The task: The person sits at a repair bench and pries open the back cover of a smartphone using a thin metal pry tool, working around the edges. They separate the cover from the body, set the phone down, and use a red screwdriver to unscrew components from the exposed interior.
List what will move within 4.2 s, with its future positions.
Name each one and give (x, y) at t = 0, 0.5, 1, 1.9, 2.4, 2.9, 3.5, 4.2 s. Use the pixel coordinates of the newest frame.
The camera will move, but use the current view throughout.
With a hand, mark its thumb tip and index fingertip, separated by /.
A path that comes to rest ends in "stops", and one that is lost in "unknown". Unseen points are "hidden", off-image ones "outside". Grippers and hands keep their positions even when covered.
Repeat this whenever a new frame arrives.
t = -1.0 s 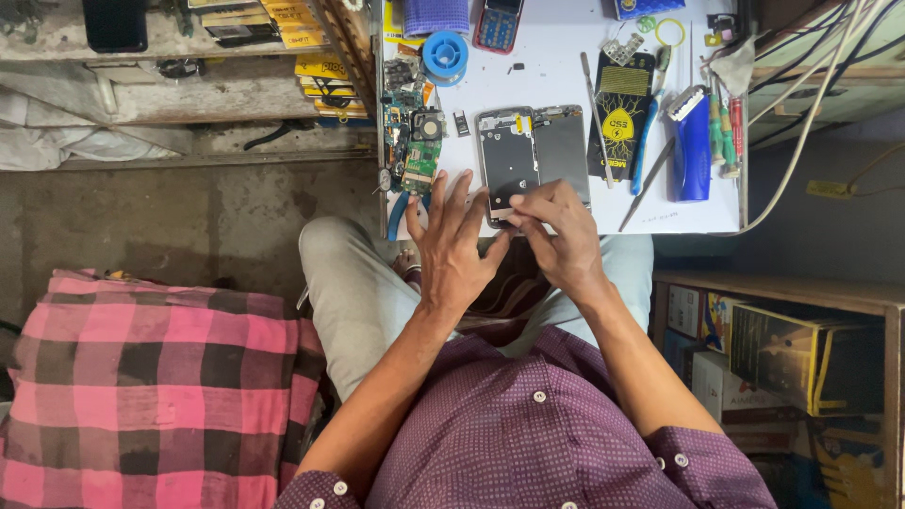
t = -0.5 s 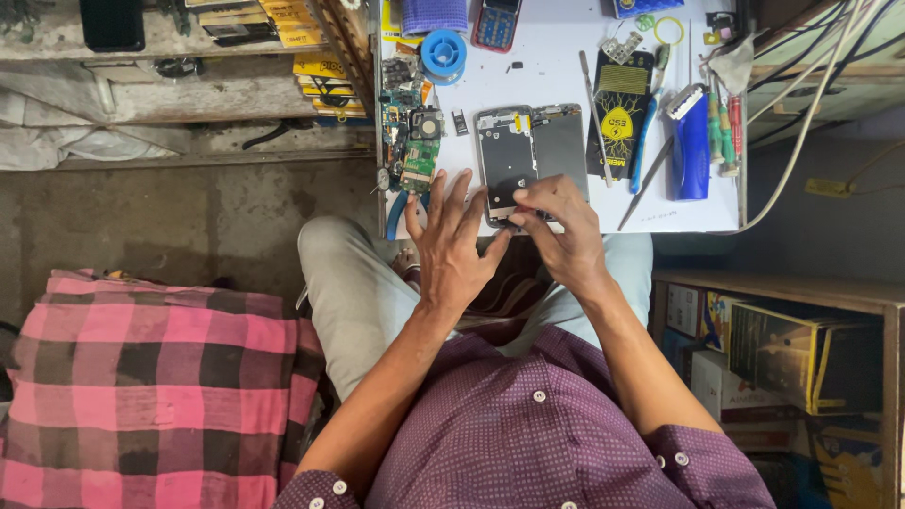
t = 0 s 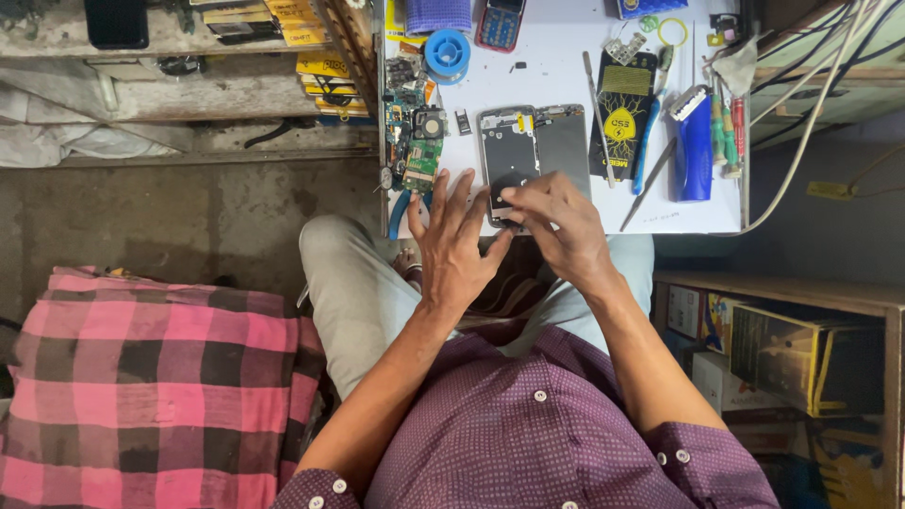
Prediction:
right hand: (520, 211)/(507, 190) (509, 216)/(518, 197) (511, 225)/(513, 202) (519, 212)/(521, 188) (516, 215)/(524, 183) (520, 214)/(528, 178) stops

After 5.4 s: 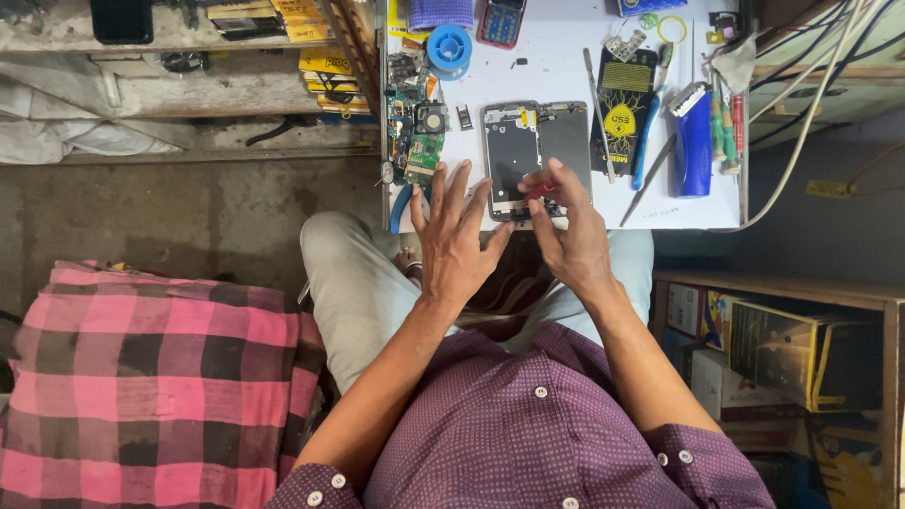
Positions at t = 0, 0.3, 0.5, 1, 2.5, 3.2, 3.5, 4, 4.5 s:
red precision screwdriver: (542, 191) (554, 183) (568, 179) (568, 181) (592, 171) (551, 171) (541, 171) (526, 181) hidden
left hand: (508, 228)/(487, 184) (508, 228)/(487, 184) (507, 229)/(488, 187) (509, 227)/(503, 209) (474, 195)/(460, 171) (513, 228)/(487, 181) (513, 229)/(488, 180) (507, 232)/(489, 181) (500, 236)/(488, 181)
right hand: (531, 204)/(552, 158) (537, 201)/(572, 150) (553, 194)/(600, 139) (550, 195)/(599, 139) (571, 184)/(628, 133) (527, 190)/(576, 135) (518, 193)/(563, 139) (510, 202)/(538, 150) (490, 215)/(484, 199)

